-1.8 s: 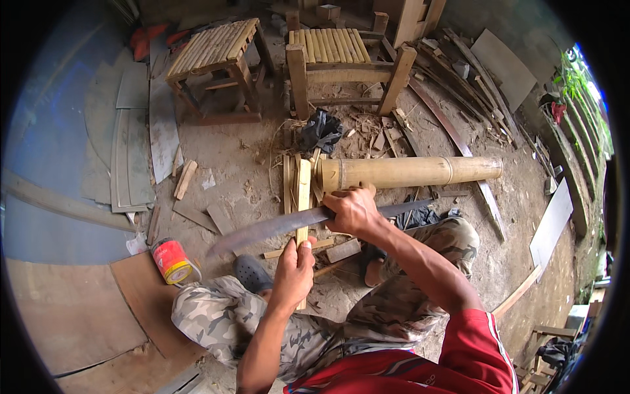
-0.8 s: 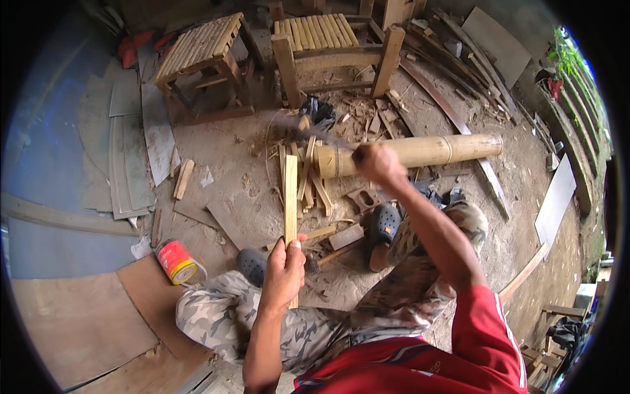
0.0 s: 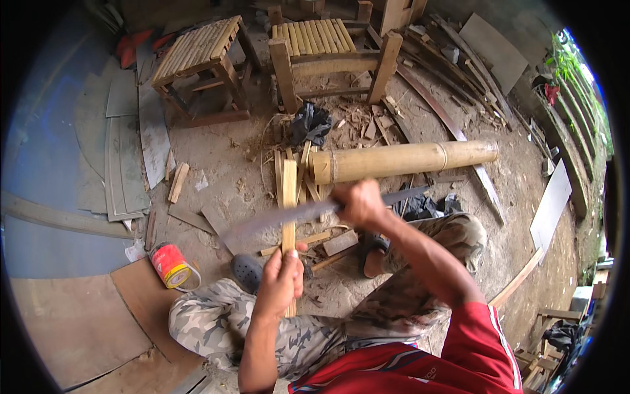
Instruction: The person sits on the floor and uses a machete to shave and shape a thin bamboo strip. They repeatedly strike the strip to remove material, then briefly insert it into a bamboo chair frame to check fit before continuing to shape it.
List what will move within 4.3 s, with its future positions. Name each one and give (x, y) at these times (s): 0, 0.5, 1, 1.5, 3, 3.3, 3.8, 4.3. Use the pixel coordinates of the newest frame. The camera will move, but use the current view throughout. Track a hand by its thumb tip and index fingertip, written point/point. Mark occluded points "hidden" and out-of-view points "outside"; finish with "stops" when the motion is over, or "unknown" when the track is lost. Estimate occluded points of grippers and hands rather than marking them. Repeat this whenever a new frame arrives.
machete: (295, 214) (289, 207) (294, 197) (301, 185) (309, 191) (282, 270) (286, 252) (306, 202)
thin bamboo strip: (288, 234) (287, 235) (294, 235) (301, 233) (296, 231) (300, 235) (297, 235) (307, 241)
left hand: (294, 242)/(307, 241) (295, 243)/(305, 243) (300, 251)/(310, 251) (304, 251)/(314, 251) (290, 247)/(302, 255) (287, 248)/(304, 254) (290, 249)/(305, 263) (295, 252)/(311, 256)
right hand: (329, 205)/(336, 201) (328, 206)/(336, 203) (330, 202)/(341, 198) (334, 191)/(343, 191) (356, 216)/(362, 213) (331, 263)/(334, 254) (339, 245)/(340, 240) (348, 210)/(352, 208)

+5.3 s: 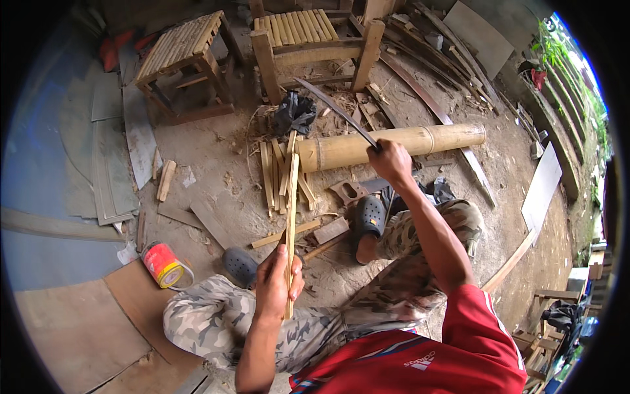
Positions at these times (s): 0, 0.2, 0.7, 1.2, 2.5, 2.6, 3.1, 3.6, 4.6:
machete: (341, 112) (290, 202) (292, 212) (296, 188) (300, 173) (297, 179) (271, 255) (297, 178) (268, 271)
thin bamboo strip: (290, 234) (291, 227) (288, 228) (289, 229) (278, 232) (278, 231) (287, 228) (290, 230) (283, 231)
left hand: (281, 246)/(297, 262) (281, 238)/(295, 250) (283, 242)/(295, 235) (281, 239)/(296, 240) (270, 241)/(286, 247) (269, 241)/(285, 247) (281, 240)/(296, 232) (286, 245)/(298, 253) (276, 238)/(286, 221)
right hand: (366, 154)/(372, 158) (341, 204)/(347, 202) (338, 204)/(340, 197) (340, 196)/(345, 193) (347, 187)/(353, 184) (343, 195)/(348, 192) (326, 239)/(329, 233) (344, 181)/(348, 181) (317, 260)/(316, 250)

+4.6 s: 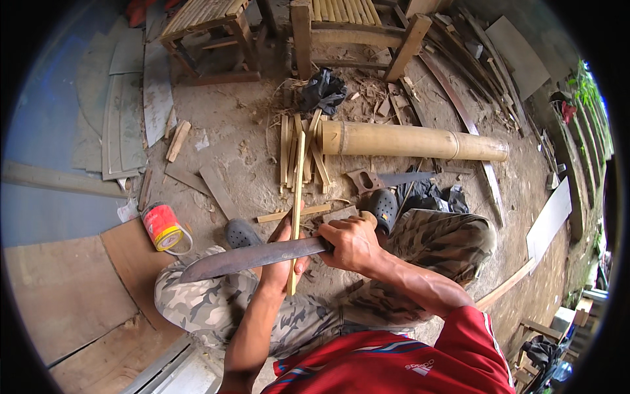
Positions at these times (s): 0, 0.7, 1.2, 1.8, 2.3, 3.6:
machete: (273, 252) (296, 201) (291, 201) (348, 117) (275, 237) (306, 188)
left hand: (288, 220)/(300, 203) (282, 218)/(301, 216) (282, 219)/(298, 208) (289, 224)/(309, 214) (281, 219)/(297, 224) (292, 226)/(307, 213)
right hand: (326, 248)/(326, 238) (347, 205)/(352, 199) (341, 212)/(346, 207) (380, 152)/(385, 158) (334, 227)/(338, 221) (351, 191)/(356, 188)

